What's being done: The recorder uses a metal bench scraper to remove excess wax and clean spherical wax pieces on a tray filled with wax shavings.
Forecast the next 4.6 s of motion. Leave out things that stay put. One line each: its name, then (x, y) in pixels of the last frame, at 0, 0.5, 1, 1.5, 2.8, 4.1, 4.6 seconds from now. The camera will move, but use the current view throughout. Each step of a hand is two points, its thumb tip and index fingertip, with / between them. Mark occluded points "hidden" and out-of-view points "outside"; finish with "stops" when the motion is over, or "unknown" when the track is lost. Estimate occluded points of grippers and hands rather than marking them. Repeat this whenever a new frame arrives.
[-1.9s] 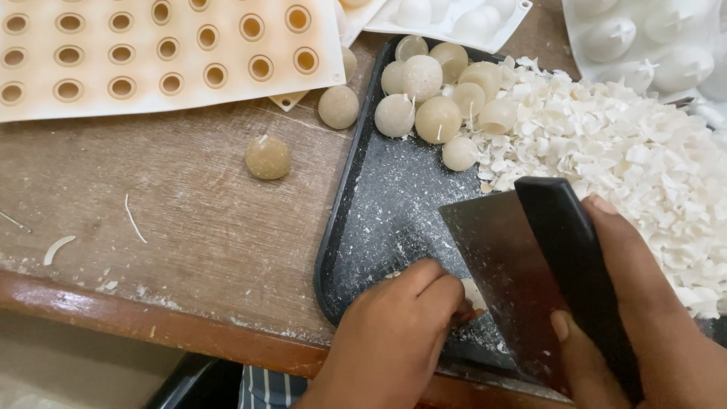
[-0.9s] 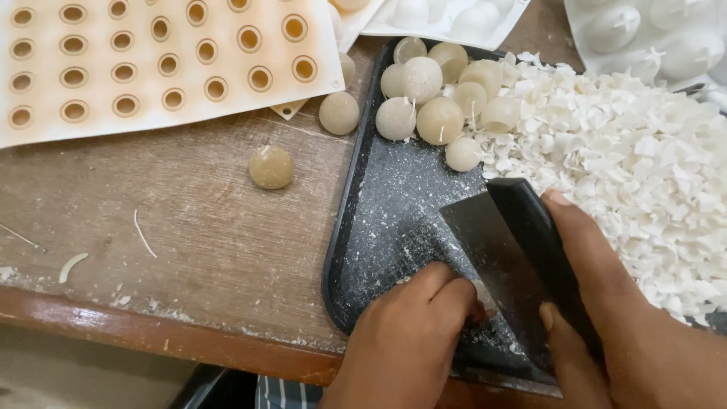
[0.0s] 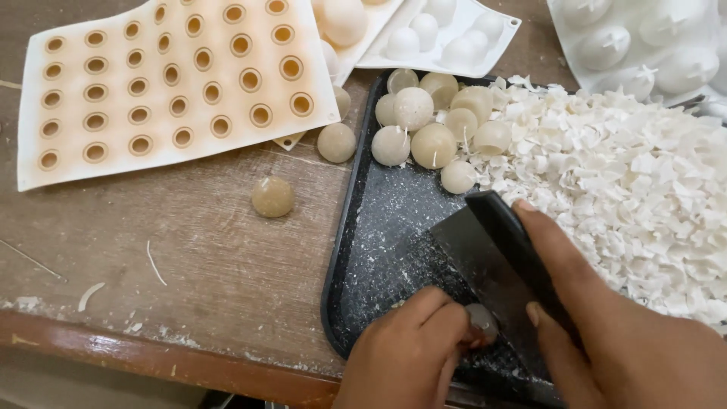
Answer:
metal bench scraper with black handle: (502, 273) (599, 283) (548, 294) (526, 288) (545, 275) (542, 292) (536, 292)
right hand: (544, 327)/(544, 220) (612, 316)/(671, 198) (574, 333)/(601, 216) (563, 333)/(574, 218) (571, 310)/(596, 201) (568, 336)/(598, 223) (561, 332)/(592, 219)

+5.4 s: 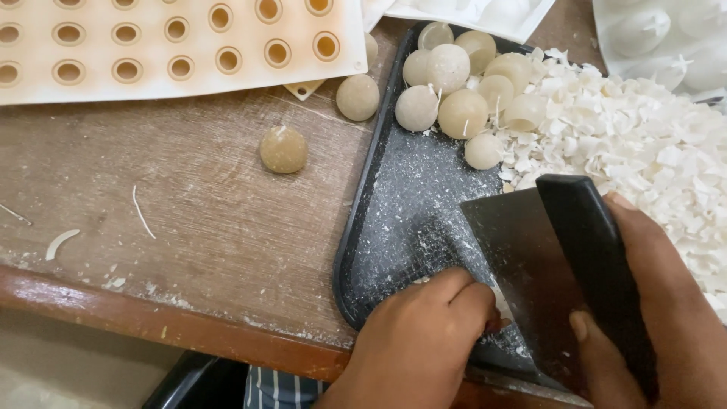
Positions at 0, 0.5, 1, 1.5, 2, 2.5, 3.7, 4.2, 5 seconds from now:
metal bench scraper with black handle: (554, 273) (555, 271) (551, 270) (548, 268) (534, 259) hidden (696, 277) (674, 277) (547, 269)
small translucent wax ball: (500, 306) (504, 304) (505, 306) (506, 304) (507, 309) (502, 304) (520, 321) (517, 315) (497, 308)
left hand: (468, 331)/(478, 316) (477, 333)/(484, 312) (476, 330)/(484, 311) (485, 335)/(485, 313) (488, 333)/(492, 321) (490, 323)/(481, 317) (505, 337)/(494, 329) (495, 329)/(492, 323) (485, 326)/(479, 315)
right hand: (578, 310)/(617, 205) (581, 311)/(624, 209) (580, 311)/(615, 203) (572, 308)/(605, 207) (566, 300)/(583, 203) unknown

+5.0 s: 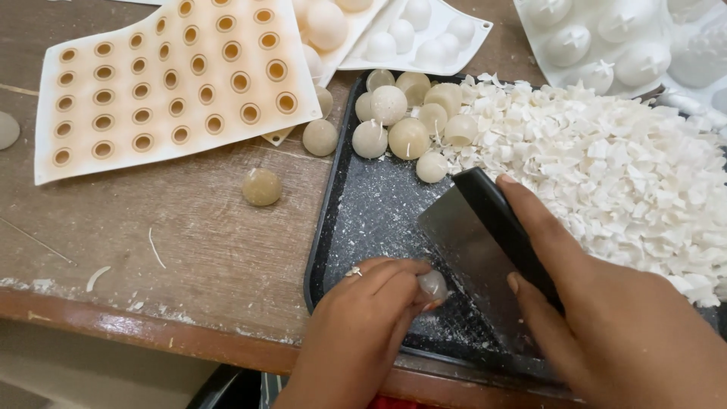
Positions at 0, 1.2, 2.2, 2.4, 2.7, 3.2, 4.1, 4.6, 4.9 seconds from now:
metal bench scraper with black handle: (488, 250) (474, 232) (441, 227) (464, 231) (520, 238) (485, 247) (468, 248) (455, 235) (505, 232)
right hand: (523, 293)/(529, 191) (506, 281)/(524, 177) (481, 290)/(478, 189) (498, 276)/(501, 177) (535, 262)/(563, 158) (511, 291)/(530, 187) (510, 291)/(506, 190) (491, 281)/(492, 185) (521, 259)/(545, 159)

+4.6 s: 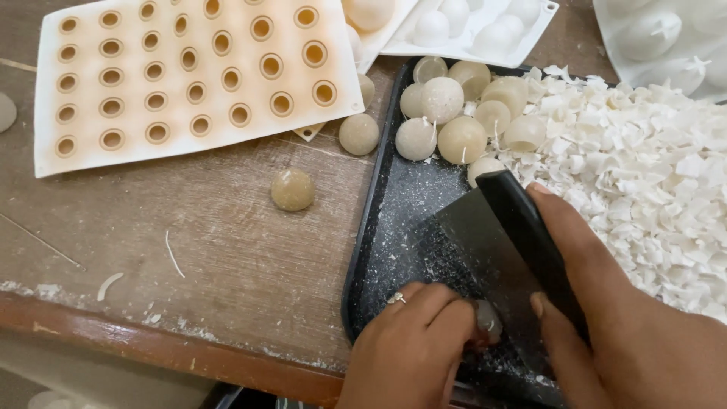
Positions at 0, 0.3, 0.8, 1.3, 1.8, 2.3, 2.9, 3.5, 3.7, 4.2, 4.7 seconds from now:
metal bench scraper with black handle: (509, 261) (579, 269) (580, 301) (548, 291) (536, 285) (520, 284) (502, 255) (549, 240) (664, 257) (547, 287) (558, 293)
small translucent wax ball: (486, 322) (488, 319) (494, 325) (489, 318) (488, 311) (483, 304) (484, 308) (490, 315) stops
left hand: (460, 340)/(465, 328) (471, 342)/(466, 335) (463, 340)/(469, 335) (465, 342)/(467, 331) (458, 337)/(466, 318) (463, 324)/(464, 316) (467, 327)/(465, 322) (468, 340)/(469, 329) (474, 335)/(467, 329) (468, 334)/(470, 328) (466, 343)/(470, 329)
right hand: (550, 317)/(556, 208) (594, 300)/(641, 190) (607, 340)/(647, 233) (584, 343)/(608, 227) (578, 347)/(594, 231) (567, 340)/(574, 237) (545, 327)/(552, 209) (576, 285)/(604, 161) (662, 281)/outside (584, 341)/(609, 227) (590, 336)/(610, 224)

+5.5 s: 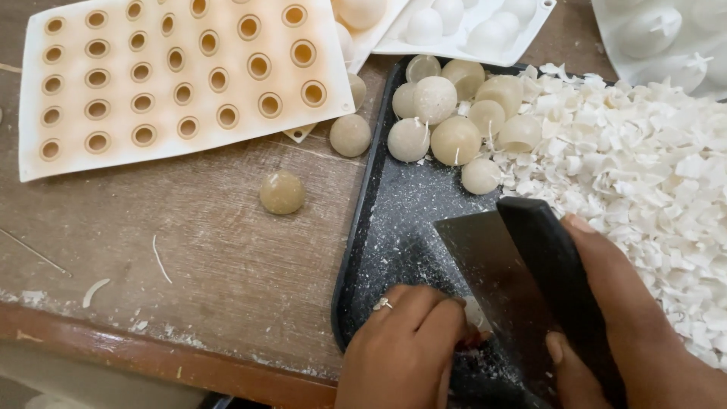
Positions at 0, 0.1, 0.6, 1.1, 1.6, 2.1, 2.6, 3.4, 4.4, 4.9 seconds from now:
metal bench scraper with black handle: (527, 293) (519, 291) (504, 281) (527, 244) (568, 273) (525, 289) (516, 290) (490, 273) (522, 287) (535, 271)
left hand: (454, 337)/(455, 330) (458, 337)/(459, 332) (471, 338)/(454, 331) (460, 330)/(448, 327) (458, 333)/(447, 329) (446, 336)/(452, 330) (443, 332)/(448, 317) (463, 328)/(454, 323) (444, 328)/(447, 320) (468, 327)/(457, 323)
right hand: (558, 328)/(578, 227) (553, 319)/(565, 229) (517, 312)/(511, 240) (553, 289)/(577, 187) (592, 316)/(644, 196) (567, 352)/(583, 230) (544, 334)/(551, 231) (543, 323)/(530, 231) (570, 352)/(577, 243) unknown

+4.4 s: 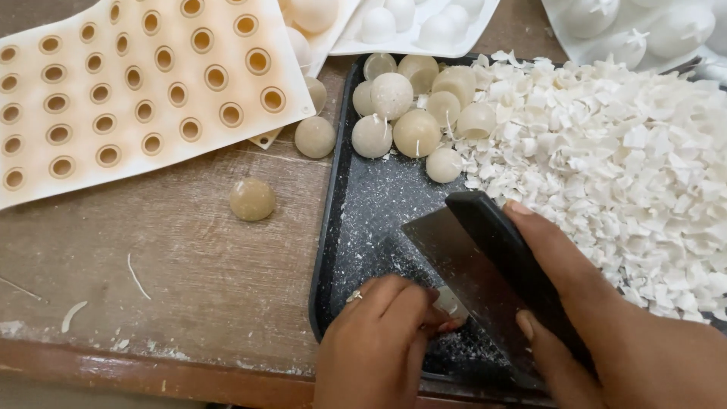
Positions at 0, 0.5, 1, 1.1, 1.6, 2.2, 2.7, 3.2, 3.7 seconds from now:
metal bench scraper with black handle: (493, 275) (504, 258) (514, 241) (573, 239) (515, 267) (509, 284) (467, 269) (511, 292) (501, 298)
left hand: (421, 322)/(422, 315) (443, 319)/(432, 316) (440, 320)/(436, 311) (442, 325)/(436, 316) (423, 321)/(427, 316) (420, 329)/(426, 320) stops

